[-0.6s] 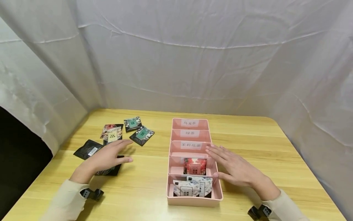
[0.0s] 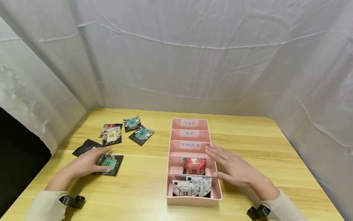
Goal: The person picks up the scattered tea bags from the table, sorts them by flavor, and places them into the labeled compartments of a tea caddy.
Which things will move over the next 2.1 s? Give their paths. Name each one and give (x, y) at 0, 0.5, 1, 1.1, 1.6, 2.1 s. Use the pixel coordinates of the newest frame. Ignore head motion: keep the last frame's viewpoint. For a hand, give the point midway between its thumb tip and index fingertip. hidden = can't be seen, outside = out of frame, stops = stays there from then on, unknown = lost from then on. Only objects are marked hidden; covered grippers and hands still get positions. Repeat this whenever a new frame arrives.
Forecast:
green-label tea bag with gray pattern: (109, 165) (111, 163) (117, 158) (119, 157) (129, 147) (134, 134)
left hand: (114, 159) (115, 161) (120, 154) (122, 152) (129, 142) (134, 133)

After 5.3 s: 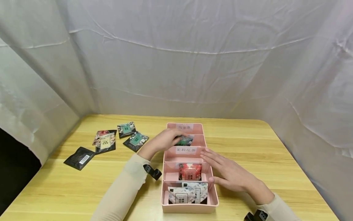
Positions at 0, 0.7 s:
left hand: (187, 137) (173, 133)

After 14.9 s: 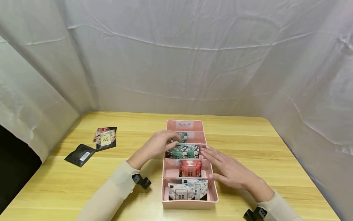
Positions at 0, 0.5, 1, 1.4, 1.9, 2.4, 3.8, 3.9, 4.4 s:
yellow-label tea bag: (106, 140) (106, 140) (106, 140) (106, 140) (106, 140) (107, 139) (134, 138) (136, 137) (148, 128)
left hand: (180, 141) (167, 136) (147, 131) (128, 130) (115, 133) (111, 133) (137, 129) (140, 127) (152, 117)

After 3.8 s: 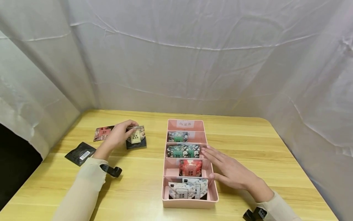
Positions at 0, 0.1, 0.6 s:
yellow-label tea bag: (136, 137) (138, 136) (150, 127)
left hand: (138, 127) (141, 126) (153, 116)

